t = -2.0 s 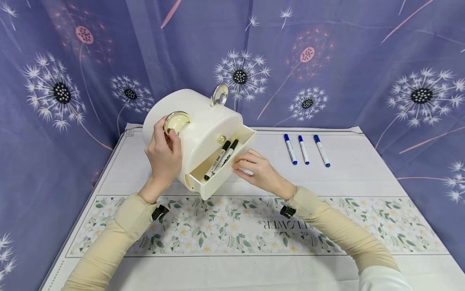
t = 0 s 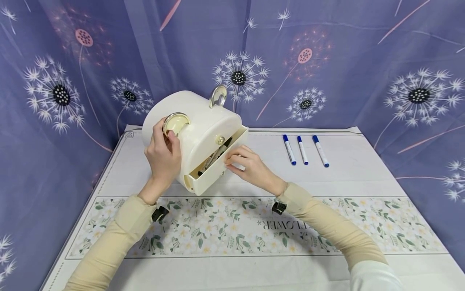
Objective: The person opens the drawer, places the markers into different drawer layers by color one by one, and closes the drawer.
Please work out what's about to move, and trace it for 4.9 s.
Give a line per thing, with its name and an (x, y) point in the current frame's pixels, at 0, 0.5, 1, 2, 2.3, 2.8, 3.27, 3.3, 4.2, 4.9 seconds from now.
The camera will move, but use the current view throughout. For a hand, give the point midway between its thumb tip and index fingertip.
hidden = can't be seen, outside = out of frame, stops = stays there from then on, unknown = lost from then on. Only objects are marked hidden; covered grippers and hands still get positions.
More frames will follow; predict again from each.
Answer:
right hand: (229, 166) (227, 165) (225, 163) (223, 162) (222, 162) (221, 163) (222, 162) (223, 162) (223, 175) (221, 174)

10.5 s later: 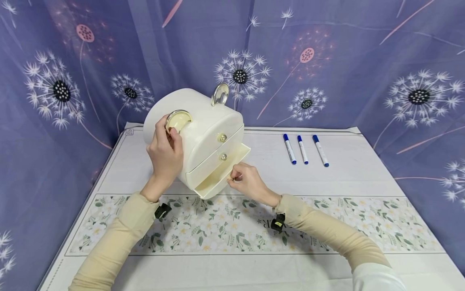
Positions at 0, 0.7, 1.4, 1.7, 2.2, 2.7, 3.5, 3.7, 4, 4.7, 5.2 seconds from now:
right hand: (233, 181) (235, 182) (237, 185) (239, 186) (240, 188) (242, 188) (267, 168) (270, 163) (276, 158) (292, 151) (294, 157)

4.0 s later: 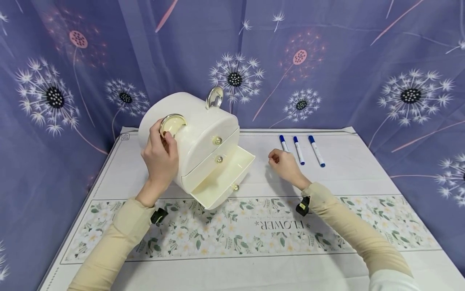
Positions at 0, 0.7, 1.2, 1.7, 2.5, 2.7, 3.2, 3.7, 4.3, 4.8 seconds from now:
white marker with blue cap: (286, 150) (285, 150) (285, 150) (281, 149) (277, 149) (276, 148) (273, 150) (267, 152) (255, 156) (240, 167)
right hand: (272, 159) (288, 152) (290, 158) (287, 156) (286, 157) (285, 157) (283, 157) (279, 157) (267, 155) (254, 158)

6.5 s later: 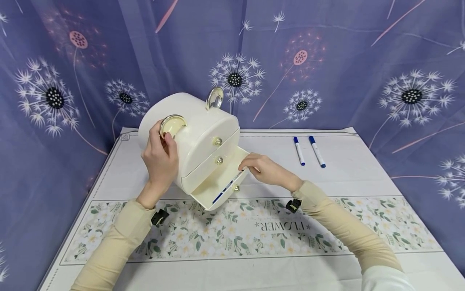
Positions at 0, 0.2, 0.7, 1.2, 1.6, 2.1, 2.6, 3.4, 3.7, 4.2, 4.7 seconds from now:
slim white marker with blue cap: (299, 151) (299, 151) (299, 151) (299, 151) (299, 151) (299, 151) (298, 150) (297, 150) (295, 148) (290, 146) (286, 146)
right hand: (247, 168) (250, 161) (260, 153) (277, 150) (288, 150) (297, 150) (305, 153) (304, 159) (303, 157) (300, 155) (298, 153)

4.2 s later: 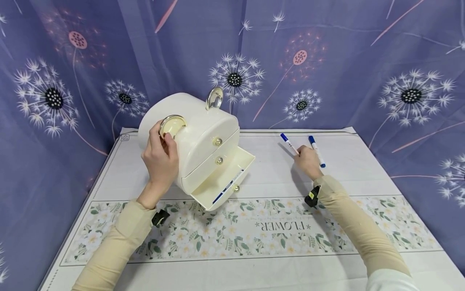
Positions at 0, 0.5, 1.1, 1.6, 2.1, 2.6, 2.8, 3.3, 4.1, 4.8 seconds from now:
slim white marker with blue cap: (291, 145) (287, 146) (280, 147) (274, 146) (262, 150) (252, 156) (249, 160) (241, 169) (232, 182) (229, 183)
right hand: (300, 154) (298, 153) (293, 154) (287, 151) (275, 150) (267, 152) (264, 153) (256, 158) (248, 167) (250, 167)

